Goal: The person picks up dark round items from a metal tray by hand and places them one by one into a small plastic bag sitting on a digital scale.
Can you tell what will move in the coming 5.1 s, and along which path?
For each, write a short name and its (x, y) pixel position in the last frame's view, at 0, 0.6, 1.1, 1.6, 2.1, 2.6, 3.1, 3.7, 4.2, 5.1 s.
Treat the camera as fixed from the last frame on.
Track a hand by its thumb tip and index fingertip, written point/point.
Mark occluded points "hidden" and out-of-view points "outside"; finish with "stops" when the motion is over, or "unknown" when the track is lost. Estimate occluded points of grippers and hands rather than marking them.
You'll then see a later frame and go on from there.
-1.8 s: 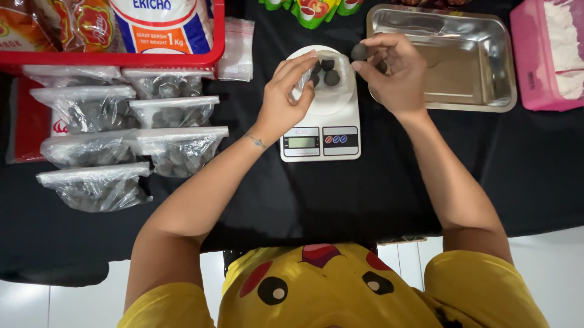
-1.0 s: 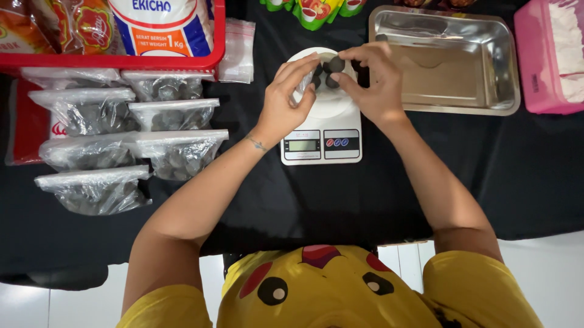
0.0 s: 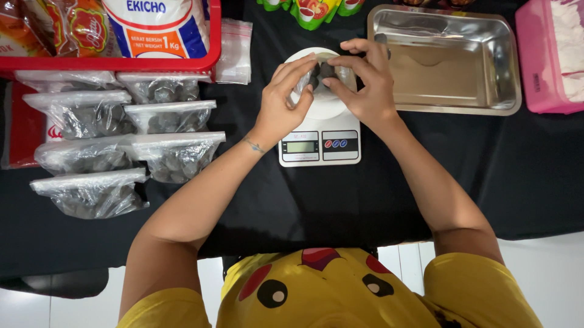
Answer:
small clear zip bag: (322, 78) (323, 78) (323, 78) (323, 78) (322, 78) (323, 75) (323, 81) (331, 65) (327, 81) (326, 83)
dark round ball: (328, 72) (324, 72) (324, 75) (323, 87) (320, 85) (319, 82) hidden hidden hidden hidden
left hand: (308, 85)/(316, 62) (308, 86)/(316, 62) (308, 85)/(317, 61) (309, 84)/(316, 61) (308, 84)/(316, 61) (304, 78)/(313, 70) (301, 89)/(307, 74) (295, 55)/(303, 49) (295, 75)/(296, 51) (295, 80)/(323, 77)
right hand: (324, 76)/(330, 61) (324, 77)/(326, 64) (331, 78)/(328, 68) (335, 85)/(322, 83) (332, 78)/(329, 65) (344, 63)/(337, 60) (344, 73)/(338, 60) (366, 57)/(349, 44) (345, 72)/(349, 47) (356, 68)/(339, 76)

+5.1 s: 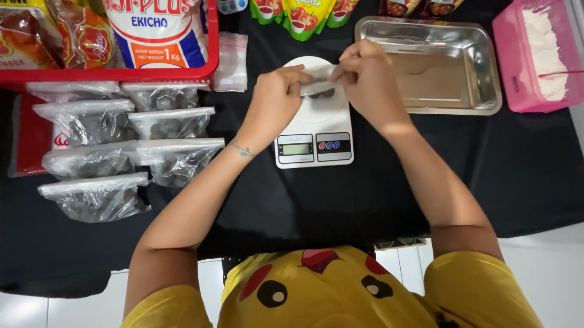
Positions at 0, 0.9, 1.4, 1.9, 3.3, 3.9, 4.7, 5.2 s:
small clear zip bag: (318, 87) (322, 74) (326, 75) (327, 74) (326, 70) stops
dark round ball: hidden hidden hidden (378, 87) (388, 73) (402, 52) (409, 47) (412, 42)
left hand: (290, 85)/(315, 82) (309, 87)/(314, 59) (315, 102)/(296, 56) (319, 102)/(301, 56) (314, 97)/(296, 53) stops
right hand: (346, 73)/(330, 81) (341, 83)/(325, 62) (363, 57)/(356, 55) (398, 68)/(391, 63) (390, 77)/(385, 61) (392, 63)/(409, 33) (395, 58)/(413, 36) (400, 54)/(422, 37)

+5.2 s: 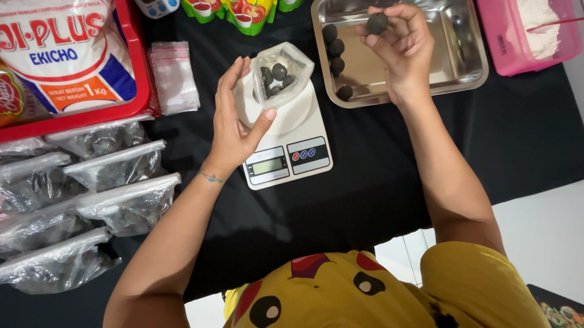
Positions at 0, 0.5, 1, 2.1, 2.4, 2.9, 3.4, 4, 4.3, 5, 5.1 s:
dark round ball: (377, 24) (379, 27) (381, 34) (379, 36) (379, 35) (377, 31) (374, 27) (374, 30) (374, 30) (374, 23) (372, 23)
right hand: (365, 38)/(387, 16) (362, 41)/(384, 10) (357, 47)/(390, 23) (355, 47)/(388, 24) (358, 44)/(386, 23) (359, 43)/(378, 19) (359, 41)/(385, 18) (358, 42)/(386, 24) (358, 41)/(385, 23) (364, 35)/(380, 12) (365, 35)/(382, 12)

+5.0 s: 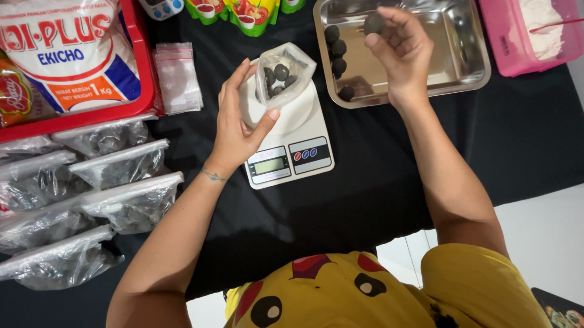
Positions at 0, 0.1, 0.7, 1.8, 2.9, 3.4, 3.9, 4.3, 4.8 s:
dark round ball: (375, 24) (374, 24) (373, 24) (372, 26) (326, 44) (284, 75) (277, 79) stops
right hand: (366, 36)/(381, 13) (367, 35)/(384, 13) (374, 31)/(380, 17) (372, 31)/(379, 17) (322, 57)/(335, 31) (281, 86)/(286, 64) (269, 86)/(276, 73) (284, 73)/(290, 75) (294, 100)/(299, 92)

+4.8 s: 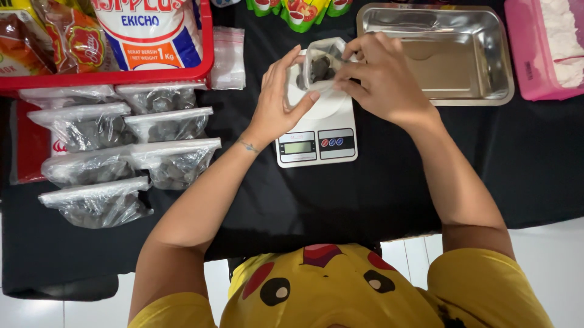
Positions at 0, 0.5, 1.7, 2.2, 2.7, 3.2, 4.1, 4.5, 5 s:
dark round ball: (378, 92) (378, 92) (380, 90) (384, 87) (385, 78) (395, 61) (398, 53) stops
right hand: (334, 85)/(339, 80) (387, 34)/(384, 40) (381, 67)/(377, 84) (370, 87)/(370, 91) (380, 85)/(377, 76) (389, 68)/(387, 58) (389, 68)/(389, 45) (390, 69)/(400, 53) (384, 70)/(402, 53)

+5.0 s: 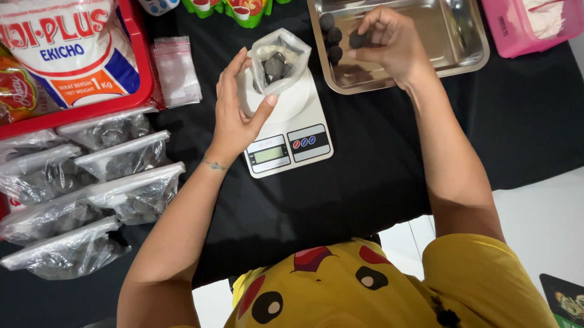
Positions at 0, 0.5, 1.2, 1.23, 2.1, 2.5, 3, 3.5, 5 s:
dark round ball: (359, 39) (360, 37) (359, 37) (360, 37) (359, 34) (359, 31) (356, 22) (343, 33) (339, 40)
right hand: (346, 56)/(362, 35) (340, 51)/(366, 28) (340, 49)/(365, 30) (339, 49)/(365, 29) (343, 47)/(366, 25) (345, 41)/(364, 18) (345, 35)/(359, 11) (333, 46)/(347, 19) (328, 54)/(348, 32)

